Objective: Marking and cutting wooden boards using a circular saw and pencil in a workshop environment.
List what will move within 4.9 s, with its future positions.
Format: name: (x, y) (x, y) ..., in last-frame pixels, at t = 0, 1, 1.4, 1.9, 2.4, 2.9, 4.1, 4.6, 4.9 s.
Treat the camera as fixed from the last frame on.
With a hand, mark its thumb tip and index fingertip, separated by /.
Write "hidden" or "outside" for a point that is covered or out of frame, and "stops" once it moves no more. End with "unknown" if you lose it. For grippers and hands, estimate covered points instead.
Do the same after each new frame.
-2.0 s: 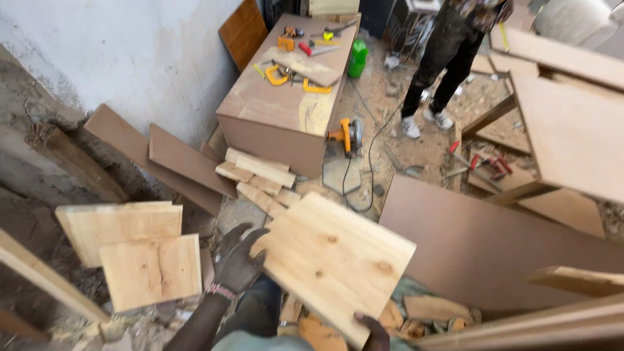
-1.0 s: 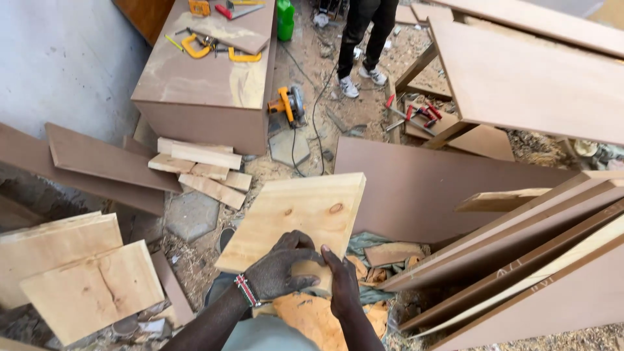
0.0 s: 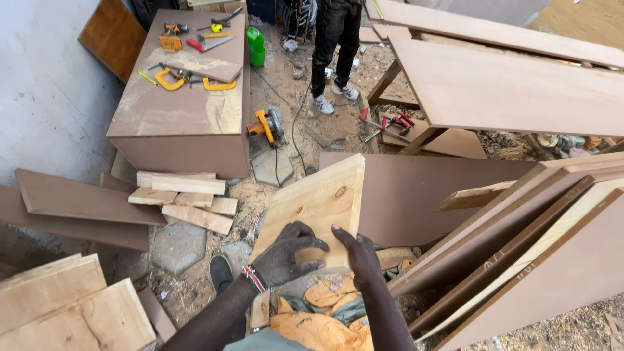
square knotty pine panel: (312, 216) (314, 214) (316, 209) (322, 229) (311, 258) (240, 272) outside outside outside
left hand: (324, 265)/(329, 251) (237, 251)/(235, 240) (343, 249)/(347, 236) (218, 317)/(212, 312) (217, 280)/(216, 288) (242, 249)/(235, 236) outside outside outside
right hand: (334, 227)/(339, 227) (350, 219)/(344, 213) (340, 218)/(330, 226) (346, 234)/(347, 244) (323, 262)/(334, 276) (262, 309)/(263, 294) outside outside outside

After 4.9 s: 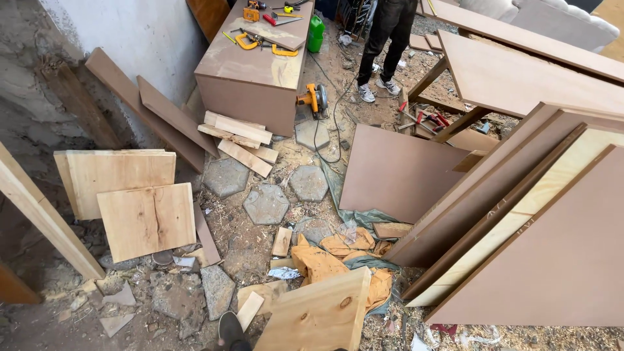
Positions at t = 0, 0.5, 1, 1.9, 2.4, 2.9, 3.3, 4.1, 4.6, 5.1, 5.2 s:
square knotty pine panel: (314, 317) (299, 333) (286, 284) (315, 259) (313, 259) (305, 284) (278, 317) outside outside outside outside
left hand: (221, 323)/(216, 346) outside (323, 332)/(316, 292) (226, 312)/(230, 289) (285, 282)/(287, 264) (339, 327)/(338, 302) outside outside outside outside outside
right hand: (326, 347)/(328, 334) outside (322, 289)/(317, 286) (362, 277)/(345, 272) (351, 278)/(339, 276) (341, 303)/(324, 299) (311, 329)/(312, 340) outside outside/(93, 321) (60, 316)/(89, 290) (97, 340)/(115, 335)

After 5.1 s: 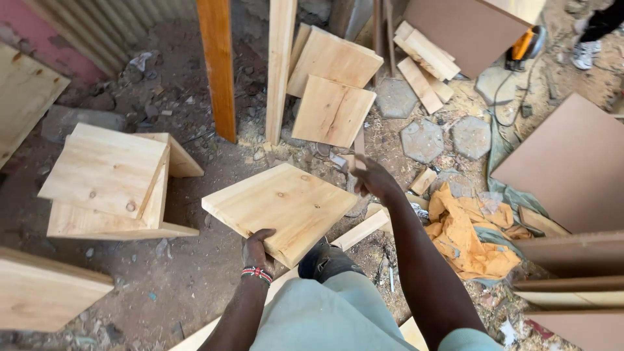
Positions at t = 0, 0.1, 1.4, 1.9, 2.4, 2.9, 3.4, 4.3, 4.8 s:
square knotty pine panel: (281, 208) (262, 203) (10, 137) (14, 145) (11, 127) (51, 128) (87, 143) (52, 144) (50, 143)
left hand: (273, 233)/(268, 230) (264, 230)/(245, 230) (73, 184)/(74, 184) (80, 195)/(74, 202) (19, 190)/(24, 184) (36, 161)/(45, 160) (51, 173)/(52, 166) (112, 202)/(108, 213) (111, 205)/(108, 217)
right hand: (351, 173)/(357, 162) (354, 201)/(354, 202) (256, 203)/(259, 211) (228, 180)/(233, 187) (233, 211)/(237, 217) (253, 238)/(258, 247) (221, 211)/(226, 216) (116, 137)/(130, 133) (117, 140)/(124, 130)

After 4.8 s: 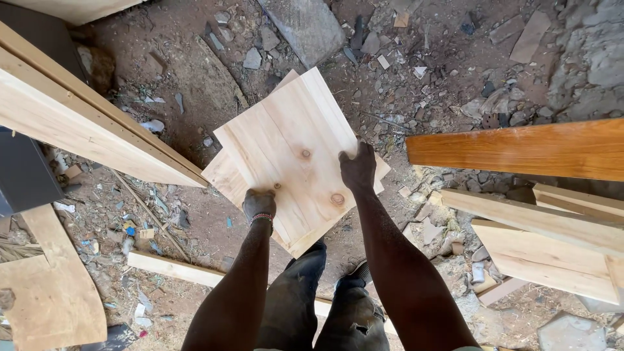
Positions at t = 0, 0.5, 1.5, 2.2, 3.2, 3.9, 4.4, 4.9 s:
square knotty pine panel: (293, 161) (295, 162) (313, 174) (317, 182) (368, 250) stops
left hand: (273, 191)/(261, 194) (276, 192)/(264, 196) (299, 233)/(285, 241) (295, 233)/(282, 240) unknown
right hand: (343, 153)/(357, 140) (344, 158)/(360, 144) (365, 191)/(377, 182) (363, 196)/(374, 184) outside outside outside outside

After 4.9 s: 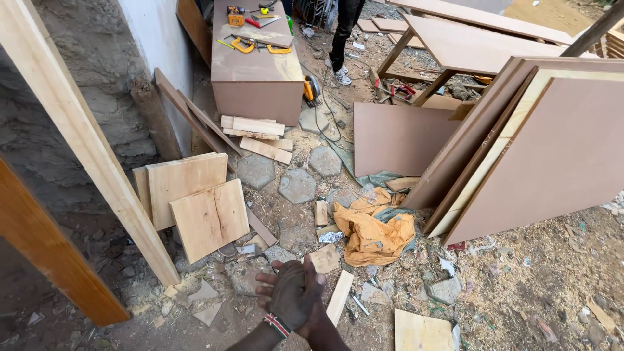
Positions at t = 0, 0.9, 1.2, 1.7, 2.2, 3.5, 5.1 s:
long pale timber beam: (70, 127) (70, 127) (70, 127) (70, 127) (70, 127) (29, 73) (359, 28)
left hand: (308, 271)/(307, 271) (259, 255)/(268, 250) (246, 249)/(252, 237) (267, 243)/(283, 256) (255, 208)/(260, 222) (102, 109)/(62, 115) unknown
right hand: (335, 256)/(304, 264) (282, 275)/(261, 267) (277, 294)/(269, 278) (270, 293)/(264, 293) (252, 239)/(240, 239) (271, 173)/(268, 175) outside

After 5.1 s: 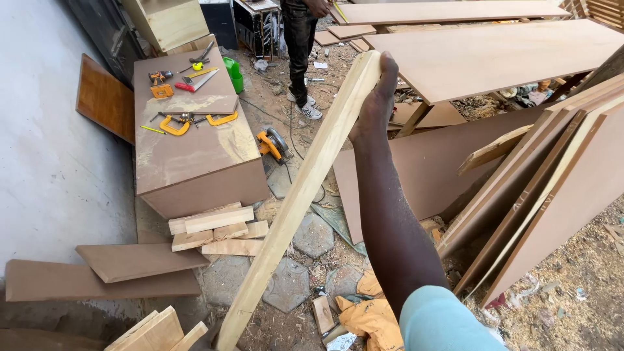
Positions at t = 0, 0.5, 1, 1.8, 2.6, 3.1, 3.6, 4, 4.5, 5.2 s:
long pale timber beam: (300, 195) (291, 202) (197, 179) outside hidden outside outside outside hidden hidden
right hand: (377, 55)/(372, 55) (289, 203)/(296, 192) (192, 201)/(207, 182) outside outside outside/(133, 343) outside/(166, 348) outside outside outside

